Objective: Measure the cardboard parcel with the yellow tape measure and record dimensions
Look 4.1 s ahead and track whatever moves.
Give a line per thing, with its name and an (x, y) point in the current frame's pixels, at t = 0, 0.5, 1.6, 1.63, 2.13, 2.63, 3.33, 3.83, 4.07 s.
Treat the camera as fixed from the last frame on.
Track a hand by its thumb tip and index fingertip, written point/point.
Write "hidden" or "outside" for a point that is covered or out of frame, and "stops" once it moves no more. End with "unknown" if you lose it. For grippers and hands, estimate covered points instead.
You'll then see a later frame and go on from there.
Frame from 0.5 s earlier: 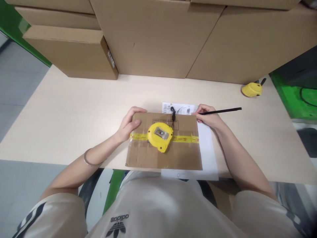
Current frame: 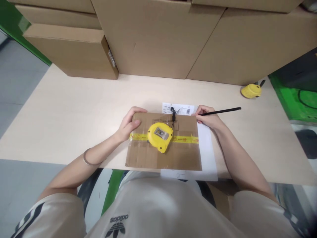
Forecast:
yellow tape measure with black strap: (160, 136) (160, 136) (162, 138) (161, 140) (139, 133) (225, 136) (143, 136) (197, 173) (188, 170)
black pen: (219, 111) (220, 112) (186, 110) stops
left hand: (141, 122)/(145, 113) (141, 121)/(145, 113) (134, 115)/(149, 118) (136, 116)/(149, 118) (131, 116)/(149, 116) (138, 134)/(148, 119) (127, 115)/(148, 119) (160, 188)/(173, 174) (163, 181)/(170, 168)
right hand: (189, 117)/(198, 116) (189, 117)/(197, 117) (159, 153)/(155, 128) (159, 154)/(156, 127) (135, 141)/(131, 123) (210, 144)/(215, 132) (132, 151)/(133, 129) (195, 185)/(186, 166) (189, 179)/(179, 171)

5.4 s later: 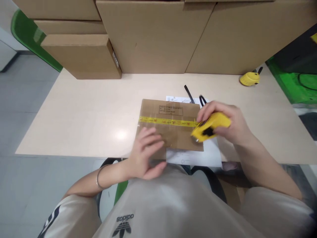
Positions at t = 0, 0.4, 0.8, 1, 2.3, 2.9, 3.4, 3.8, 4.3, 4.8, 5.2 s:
small cardboard parcel with yellow tape: (170, 125) (167, 123) (167, 115) (171, 115) (171, 115) (165, 123) (168, 128) stops
yellow tape measure with black strap: (212, 126) (218, 118) (240, 109) (258, 100) (234, 96) (153, 81) (169, 117) stops
black pen: (190, 95) (190, 95) (190, 95) (190, 95) (190, 95) (190, 95) (190, 95) (190, 94) (215, 97) (212, 96) (214, 98)
left hand: (163, 162)/(165, 143) (133, 103)/(149, 106) (137, 124)/(129, 106) (145, 145)/(131, 106) (142, 140)/(138, 109) (131, 110)/(134, 96) (144, 108)/(145, 113) (144, 108)/(149, 105) (146, 102)/(152, 108) stops
right hand: (203, 130)/(204, 122) (221, 99)/(211, 118) unknown

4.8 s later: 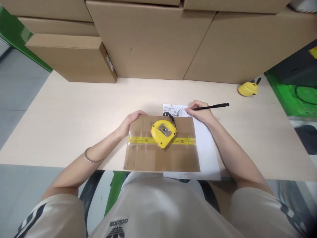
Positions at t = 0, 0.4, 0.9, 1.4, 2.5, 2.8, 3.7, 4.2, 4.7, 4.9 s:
yellow tape measure with black strap: (163, 133) (163, 133) (163, 133) (163, 133) (163, 133) (163, 133) (163, 133) (169, 135) (130, 137) (141, 138)
black pen: (210, 107) (212, 110) (209, 107) (210, 108) (191, 112) (190, 111) stops
left hand: (140, 113)/(147, 119) (139, 113)/(146, 119) (139, 113)/(147, 119) (139, 113)/(146, 119) (139, 113)/(146, 119) (139, 113)/(146, 119) (130, 125)/(140, 110) (132, 134)/(143, 123) (115, 120)/(141, 116) (128, 137)/(142, 120)
right hand: (185, 106)/(186, 105) (184, 107)/(191, 107) (184, 108)/(191, 108) (184, 108)/(191, 109) (192, 107)/(185, 107) (192, 107)/(184, 106) (164, 140)/(157, 115) (166, 146)/(159, 122) (129, 145)/(126, 131) (140, 147)/(134, 133)

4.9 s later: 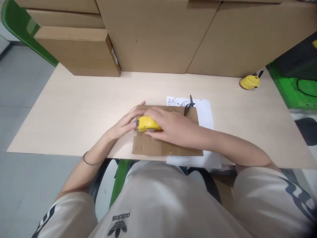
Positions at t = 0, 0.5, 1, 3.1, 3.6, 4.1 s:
yellow tape measure with black strap: (148, 124) (221, 125) (170, 120) (184, 94) (207, 141) (234, 114)
left hand: (135, 125)/(147, 110) (140, 128)/(149, 113) (138, 123)/(149, 112) (172, 176)/(181, 156) (153, 151)/(158, 137) unknown
right hand: (147, 133)/(141, 120) (212, 132)/(213, 123) (163, 133)/(164, 118) (187, 98)/(177, 96) (205, 149)/(200, 138) (225, 123)/(220, 118)

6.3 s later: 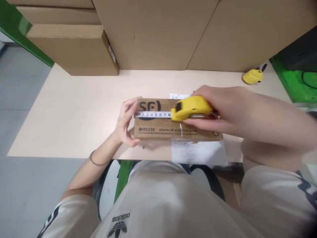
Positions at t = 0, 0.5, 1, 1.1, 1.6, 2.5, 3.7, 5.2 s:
small cardboard parcel with yellow tape: (177, 120) (171, 123) (166, 126) stops
yellow tape measure with black strap: (192, 108) (175, 92) (165, 123) stops
black pen: (204, 99) (204, 99) (204, 99) (204, 99) (198, 109) (200, 110) (221, 95) (218, 97)
white paper form: (198, 129) (198, 129) (198, 129) (198, 129) (198, 129) (198, 134) (190, 135) (190, 135)
right hand: (185, 122)/(197, 111) (171, 111)/(158, 73) (195, 87)/(191, 88) (201, 90)/(198, 89) (197, 102)/(192, 104) (200, 107)/(197, 110) (188, 106)/(195, 104) (186, 108)/(196, 108)

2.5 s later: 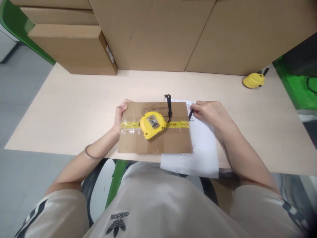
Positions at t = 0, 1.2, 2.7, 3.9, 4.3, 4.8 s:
black pen: (191, 113) (211, 99) (211, 101) stops
right hand: (196, 110)/(193, 112) (183, 108)/(191, 107) stops

